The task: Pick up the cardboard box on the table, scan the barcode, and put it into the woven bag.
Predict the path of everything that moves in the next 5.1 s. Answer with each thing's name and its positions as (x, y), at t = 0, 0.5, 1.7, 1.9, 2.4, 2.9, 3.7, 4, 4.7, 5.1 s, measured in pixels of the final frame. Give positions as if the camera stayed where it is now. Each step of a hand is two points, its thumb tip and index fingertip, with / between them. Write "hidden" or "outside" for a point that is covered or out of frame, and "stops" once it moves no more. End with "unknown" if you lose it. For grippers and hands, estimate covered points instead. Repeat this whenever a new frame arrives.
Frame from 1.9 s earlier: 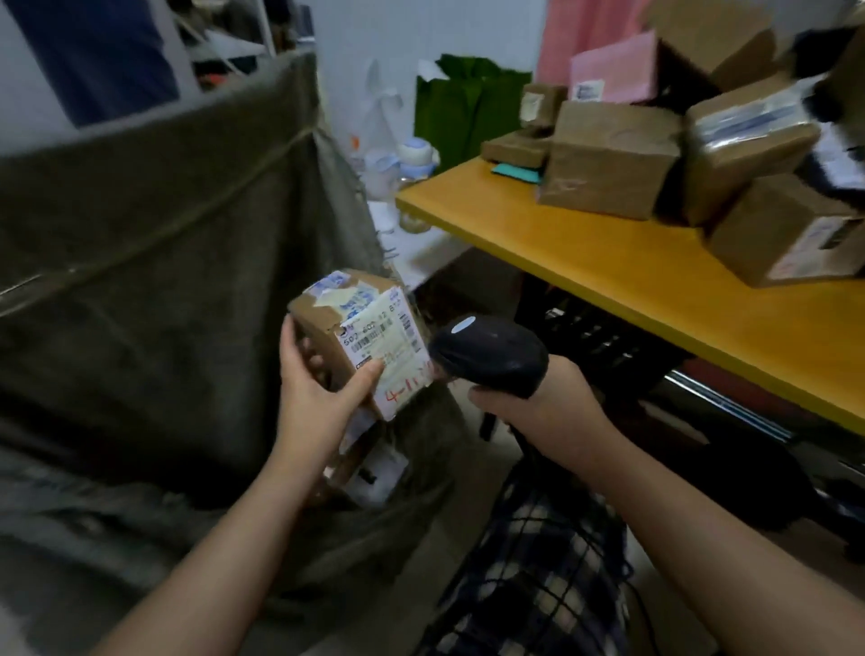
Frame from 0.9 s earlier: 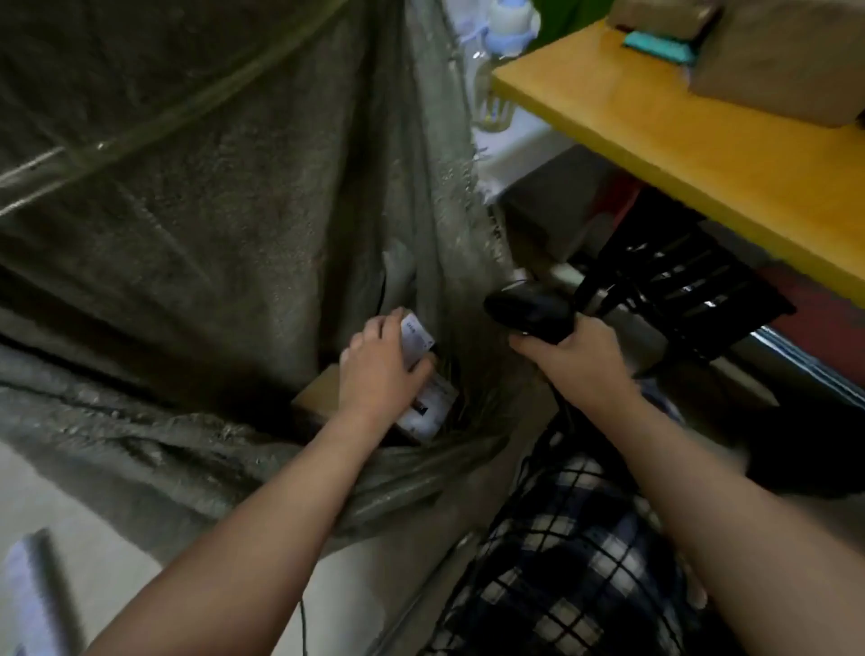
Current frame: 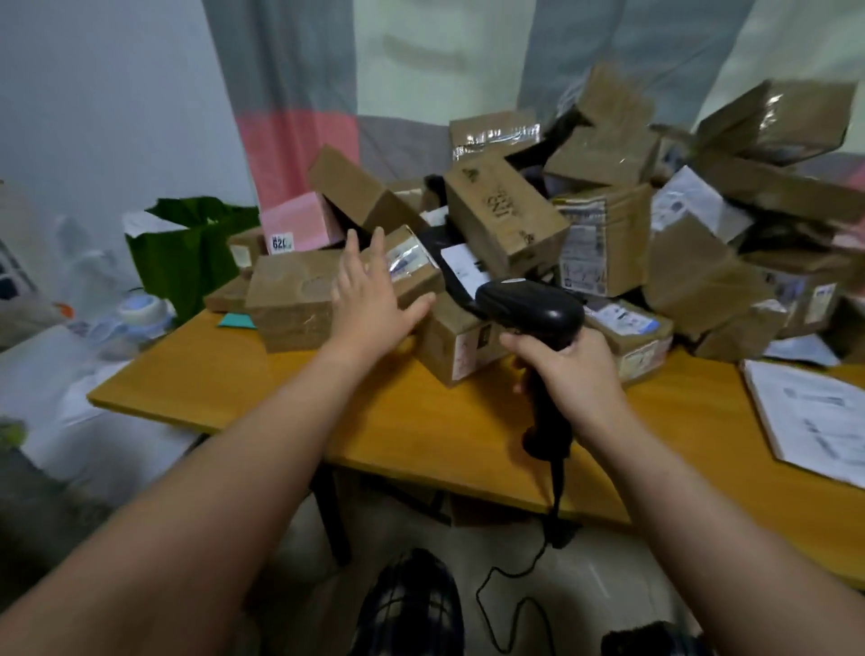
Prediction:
black barcode scanner: (538, 338) (517, 323) (630, 377) (632, 396) (622, 405) (636, 440) (651, 483) (544, 524) (146, 645) (203, 606)
taped cardboard box with 070 label: (409, 268) (393, 247) (524, 362) (544, 384) (542, 391) (520, 404) (520, 413) (424, 519) outside outside
left hand: (432, 294)/(377, 228) (414, 265)/(353, 186) (539, 317)/(511, 266) (553, 323)/(548, 311) (561, 392)/(497, 293) (511, 398)/(471, 331) (514, 395)/(468, 330) (427, 491)/(353, 404) outside outside
right hand: (500, 335)/(509, 332) (486, 311)/(487, 310) (582, 376)/(592, 335) (589, 381)/(605, 364) (580, 386)/(590, 373) (583, 437)/(592, 435) (604, 479)/(606, 506) (495, 530)/(505, 549) outside (173, 637)/(197, 643)

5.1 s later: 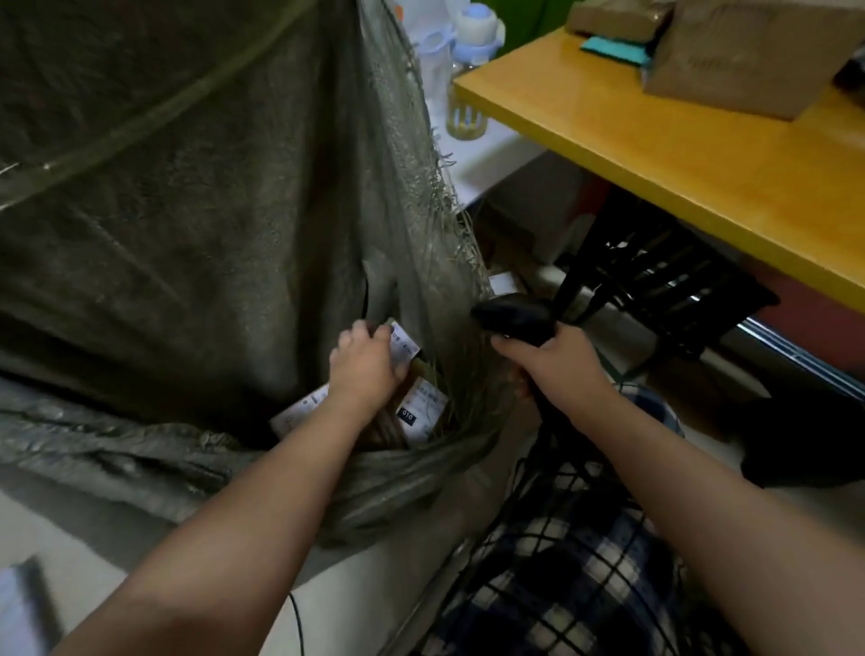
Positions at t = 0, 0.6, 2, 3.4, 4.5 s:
black barcode scanner: (520, 327) outside hidden outside hidden
left hand: (403, 360)/(386, 324) outside outside outside outside
right hand: (492, 338)/(505, 353) outside outside outside unknown

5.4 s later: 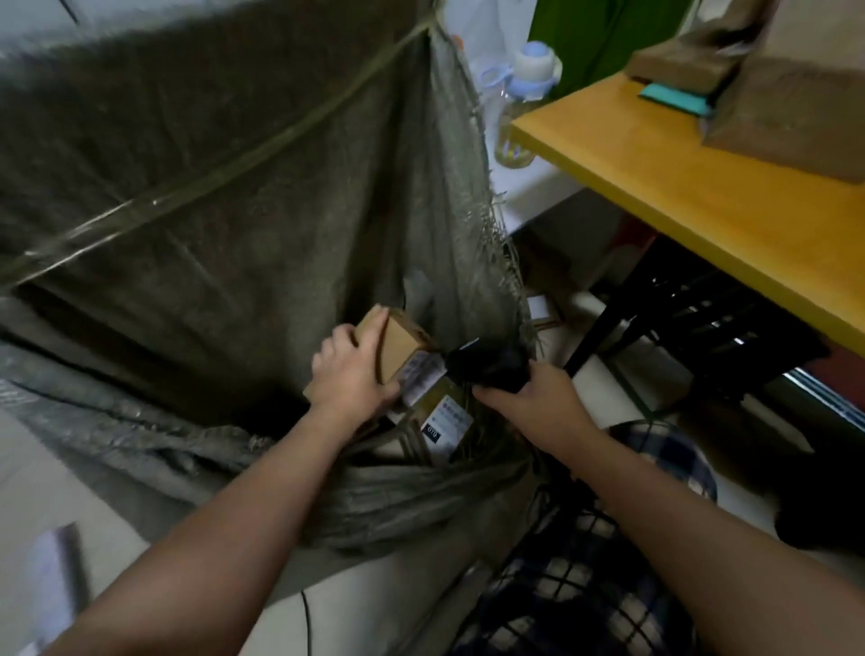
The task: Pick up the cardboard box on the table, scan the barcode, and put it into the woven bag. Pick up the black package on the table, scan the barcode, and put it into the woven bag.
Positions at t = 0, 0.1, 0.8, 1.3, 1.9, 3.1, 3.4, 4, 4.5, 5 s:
black barcode scanner: (493, 368) (497, 367) (863, 358) outside outside hidden outside outside outside (597, 351)
cardboard box marked 4-3-5: (395, 352) (391, 369) (398, 417) stops
black plastic package: outside outside outside outside outside outside outside outside outside (452, 308)
left hand: (400, 377)/(376, 301) (406, 389)/(389, 317) (718, 327)/(727, 256) outside outside outside outside outside outside (422, 295)/(415, 289)
right hand: (468, 385)/(489, 388) (473, 384)/(493, 391) (800, 357)/(817, 371) outside outside unknown

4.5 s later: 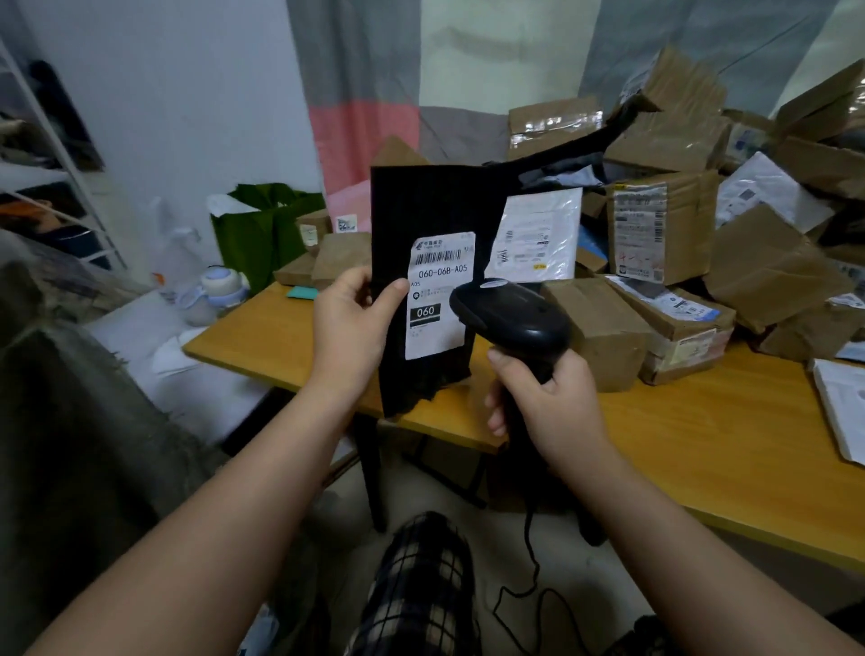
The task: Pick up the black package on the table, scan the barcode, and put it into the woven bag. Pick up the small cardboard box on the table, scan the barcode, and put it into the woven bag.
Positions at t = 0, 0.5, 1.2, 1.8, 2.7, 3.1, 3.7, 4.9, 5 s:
black barcode scanner: (519, 344) (235, 527) (213, 536) (423, 424) (693, 352) (623, 359) (606, 354) (539, 363) (471, 384)
black plastic package: (432, 287) (140, 535) (133, 594) hidden hidden hidden hidden hidden hidden
small cardboard box with 032 label: (599, 331) (599, 331) (599, 331) (599, 331) (568, 323) (535, 332) (513, 317) (453, 334) (375, 375)
left hand: (402, 279)/(400, 274) (74, 552)/(68, 548) (134, 594)/(124, 579) (352, 436)/(348, 417) (606, 357)/(558, 339) (496, 310)/(496, 319) (499, 340)/(470, 286) (439, 368)/(400, 315) (367, 413)/(327, 353)
right hand: (487, 352)/(490, 368) (207, 559)/(222, 537) (192, 559)/(209, 545) (399, 437)/(407, 436) (668, 331)/(664, 326) (599, 340)/(602, 335) (572, 347)/(587, 350) (502, 373)/(510, 378) (438, 400)/(449, 415)

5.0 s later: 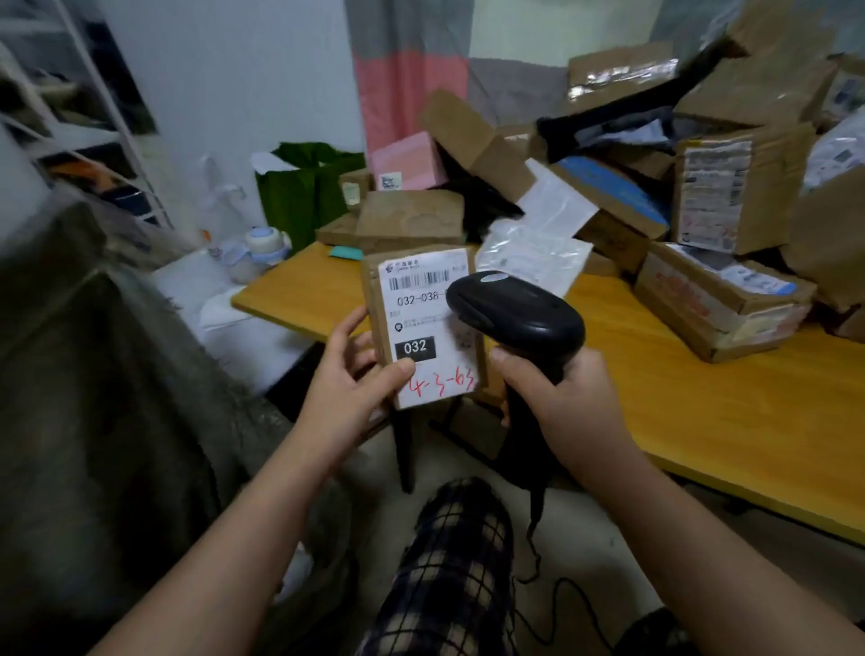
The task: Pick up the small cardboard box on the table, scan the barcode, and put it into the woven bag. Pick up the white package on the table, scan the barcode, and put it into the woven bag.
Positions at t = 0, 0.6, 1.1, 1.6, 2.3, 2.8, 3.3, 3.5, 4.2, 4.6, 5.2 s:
black barcode scanner: (523, 341) (252, 492) (315, 486) (384, 428) (627, 327) (630, 327) (599, 341) (608, 348) (662, 302) (636, 320) (635, 325)
small cardboard box with 032 label: (423, 326) (142, 519) (251, 528) (265, 538) stops
white plastic package: (532, 257) (532, 257) (532, 257) (532, 257) (507, 278) (517, 298) (525, 355) (524, 354) (550, 306) (537, 295) (544, 298)
left hand: (411, 367)/(372, 306) (160, 541)/(102, 520) (272, 529)/(221, 538) (290, 432)/(279, 406) (552, 337)/(518, 290) (498, 325)/(499, 323) (488, 314)/(470, 313) (499, 317)/(476, 295) (519, 280)/(517, 283) (508, 260)/(505, 267) (513, 261)/(510, 268)
right hand: (486, 355)/(497, 371) (238, 516)/(247, 514) (302, 507)/(311, 507) (367, 443)/(373, 444) (600, 327)/(602, 338) (600, 326)/(607, 329) (564, 339)/(570, 341) (571, 341)/(578, 347) (635, 291)/(637, 286) (604, 317)/(613, 331) (605, 321)/(612, 337)

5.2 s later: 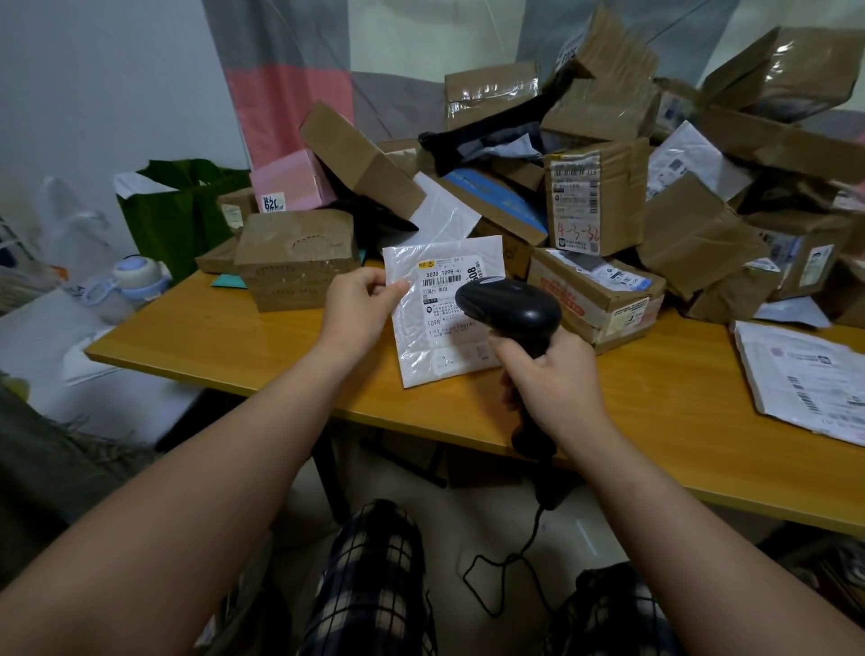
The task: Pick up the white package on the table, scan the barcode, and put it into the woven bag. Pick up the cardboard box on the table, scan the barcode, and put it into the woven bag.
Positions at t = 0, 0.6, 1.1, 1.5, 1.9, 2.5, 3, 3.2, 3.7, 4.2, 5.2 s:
black barcode scanner: (519, 335) (311, 446) (212, 558) (188, 551) (79, 472) (235, 512) (356, 383) (408, 330) (448, 167) (484, 177) (543, 324)
white plastic package: (446, 310) (186, 442) outside outside outside outside outside hidden hidden hidden hidden
flat cardboard box marked 2-1-3: (361, 160) (361, 160) (361, 160) (361, 160) (361, 160) (361, 160) (361, 160) (361, 160) (360, 156) (379, 127) (459, 293)
large gray-green woven bag: (61, 494) (61, 494) (61, 494) outside outside outside outside stops
left hand: (405, 279)/(403, 287) (115, 480)/(115, 471) outside outside/(165, 653) outside outside/(132, 635) (272, 449)/(256, 436) (317, 365)/(305, 352) (390, 141)/(333, 117) (364, 132)/(317, 88) (425, 313)/(398, 268)
right hand: (491, 335)/(501, 348) (286, 498)/(294, 485) (205, 604)/(217, 539) (198, 583)/(190, 565) (83, 534)/(61, 503) (234, 559)/(228, 509) (323, 407)/(335, 410) (374, 340)/(382, 348) (421, 159)/(426, 170) (453, 168)/(454, 178) (507, 328)/(515, 345)

